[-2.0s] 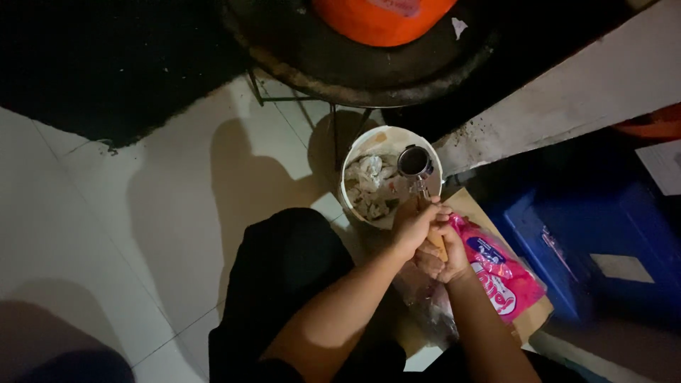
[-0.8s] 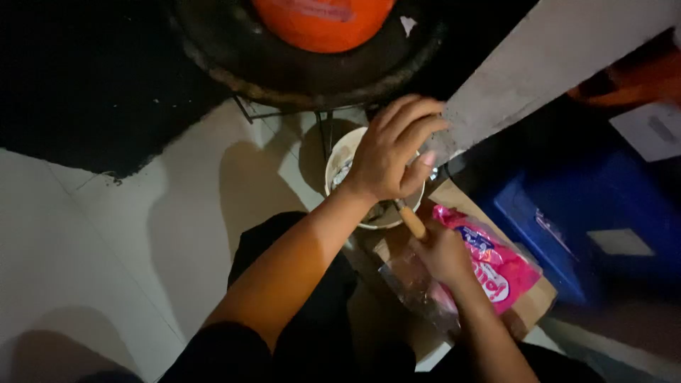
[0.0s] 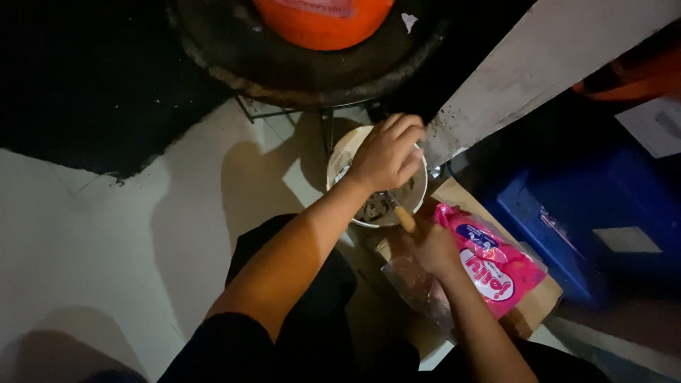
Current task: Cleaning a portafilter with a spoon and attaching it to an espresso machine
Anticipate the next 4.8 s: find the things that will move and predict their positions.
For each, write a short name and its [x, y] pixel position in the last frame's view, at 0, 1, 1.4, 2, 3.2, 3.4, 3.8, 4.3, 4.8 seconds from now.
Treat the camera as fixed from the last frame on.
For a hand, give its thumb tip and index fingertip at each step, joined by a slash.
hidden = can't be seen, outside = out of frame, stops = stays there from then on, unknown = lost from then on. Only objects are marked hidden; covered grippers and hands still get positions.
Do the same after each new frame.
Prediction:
portafilter with wooden handle: [394, 203] [387, 196] [398, 194] [407, 189] [401, 187] [412, 185] [432, 200] [421, 183] [440, 201]
left hand: [419, 153]/[421, 139] [405, 140]/[407, 133] [407, 140]/[409, 132] [365, 113]/[374, 112] [363, 110]/[370, 109] [361, 107]/[370, 104] [357, 103]/[369, 103] [359, 98]/[370, 97] [358, 99]/[369, 103]
right hand: [405, 235]/[415, 228] [407, 235]/[410, 220] [409, 230]/[413, 221] [415, 229]/[414, 231] [404, 223]/[406, 226] [417, 216]/[414, 221] [456, 242]/[445, 250] [428, 226]/[422, 224] [465, 239]/[450, 255]

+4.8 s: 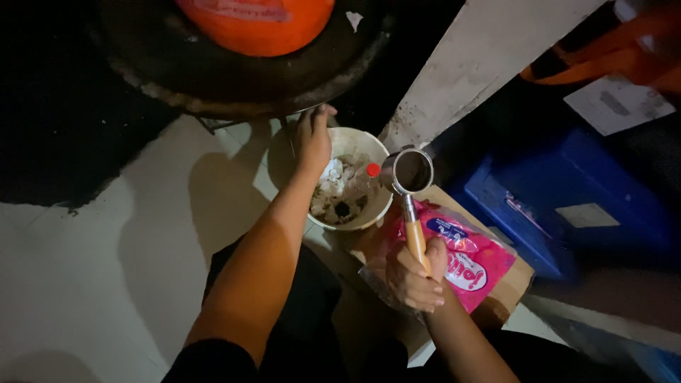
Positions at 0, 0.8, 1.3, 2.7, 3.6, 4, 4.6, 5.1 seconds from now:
portafilter with wooden handle: [410, 209] outside hidden [406, 202] [204, 364] [239, 364] outside outside
left hand: [324, 113]/[336, 117] [321, 113]/[334, 116] [328, 114]/[336, 118] [349, 150]/[344, 156] outside outside outside outside
right hand: [437, 244]/[425, 261] outside [568, 320]/[535, 332] [407, 219]/[400, 227] unknown

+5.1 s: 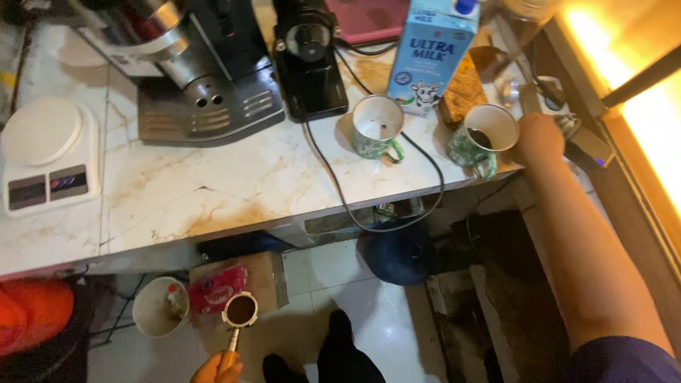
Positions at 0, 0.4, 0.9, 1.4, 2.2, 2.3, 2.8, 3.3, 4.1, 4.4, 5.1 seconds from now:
portafilter with wooden handle: [234, 337] [220, 352] outside outside outside outside [152, 322] [168, 303] stops
metal spoon: [515, 106] [502, 110] hidden hidden outside outside [130, 324] [164, 301] [164, 306] [164, 308] [170, 304]
left hand: [238, 367]/[237, 356] [226, 382]/[227, 370] outside outside outside outside [157, 336]/[161, 331] [172, 318]/[174, 316] [172, 322]/[170, 314] stops
right hand: [523, 142]/[527, 139] [508, 145]/[522, 133] unknown

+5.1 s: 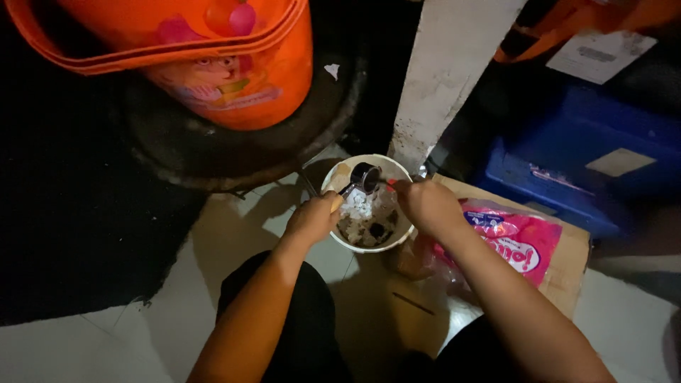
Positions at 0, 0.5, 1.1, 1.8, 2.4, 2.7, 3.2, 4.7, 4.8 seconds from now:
metal spoon: [387, 183] [388, 184] [390, 192] [409, 194] [411, 180] [405, 181] [388, 190] stops
right hand: [400, 198]/[407, 200] [400, 203]/[404, 206] [406, 192]/[398, 192] [426, 202]/[422, 198] [422, 196]/[415, 186] [421, 195]/[415, 187] [402, 205]/[398, 197] [404, 202]/[409, 203] [407, 205]/[412, 208]

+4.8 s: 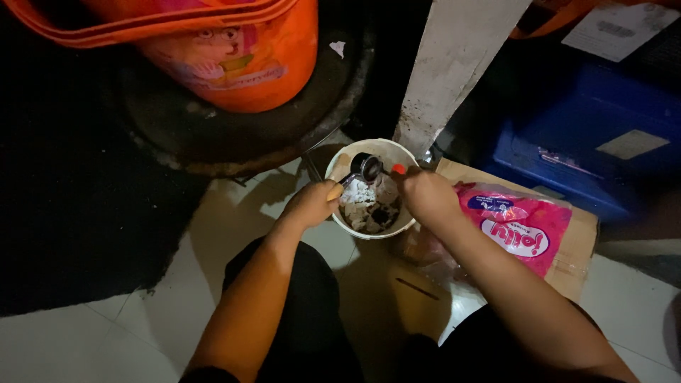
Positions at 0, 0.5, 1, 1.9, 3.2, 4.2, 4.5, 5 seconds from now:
portafilter with wooden handle: [347, 180] [346, 179] [349, 174] [349, 171] [346, 164] [362, 175] [376, 170] [395, 178]
metal spoon: [389, 173] [388, 173] [397, 168] [402, 165] [431, 166] [511, 161] [480, 164] [468, 169]
left hand: [336, 202]/[333, 199] [335, 201]/[335, 194] [336, 196]/[336, 187] [336, 193]/[336, 185] [339, 190]/[341, 181] [365, 208]/[371, 199] [382, 210]/[387, 183] [396, 209]/[401, 194]
right hand: [411, 189]/[415, 192] [409, 190]/[412, 195] [413, 181]/[407, 175] [415, 182]/[413, 176] [457, 174]/[448, 169] [578, 120]/[567, 157] [531, 124]/[528, 154] [506, 130]/[508, 164]

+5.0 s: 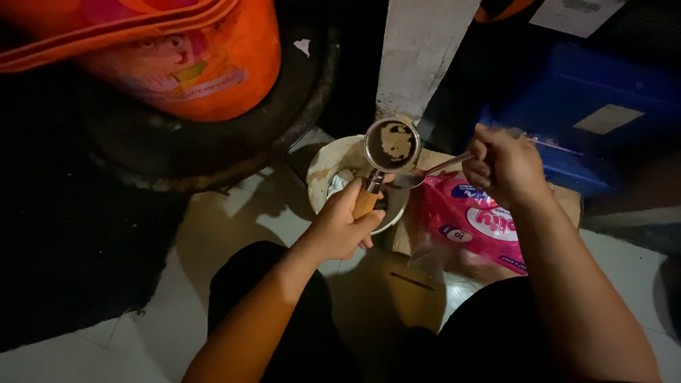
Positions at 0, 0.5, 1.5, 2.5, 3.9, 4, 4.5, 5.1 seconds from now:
portafilter with wooden handle: [376, 180] [372, 180] [368, 182] [355, 178] [342, 183] [342, 183] [341, 180] [341, 177]
metal spoon: [447, 165] [445, 165] [440, 166] [422, 155] [399, 163] [398, 168] [394, 174] [399, 169]
left hand: [380, 210]/[383, 195] [378, 206]/[382, 190] [375, 204]/[379, 187] [350, 206]/[347, 201] [331, 209]/[332, 199] [330, 208]/[331, 200] [326, 204]/[330, 194] [326, 202]/[331, 183]
right hand: [479, 124]/[485, 157] [474, 123]/[480, 158] [470, 126]/[474, 162] [447, 146]/[430, 154] [412, 170]/[408, 168] [408, 174]/[405, 172] [402, 184]/[396, 179] [411, 175]/[405, 176]

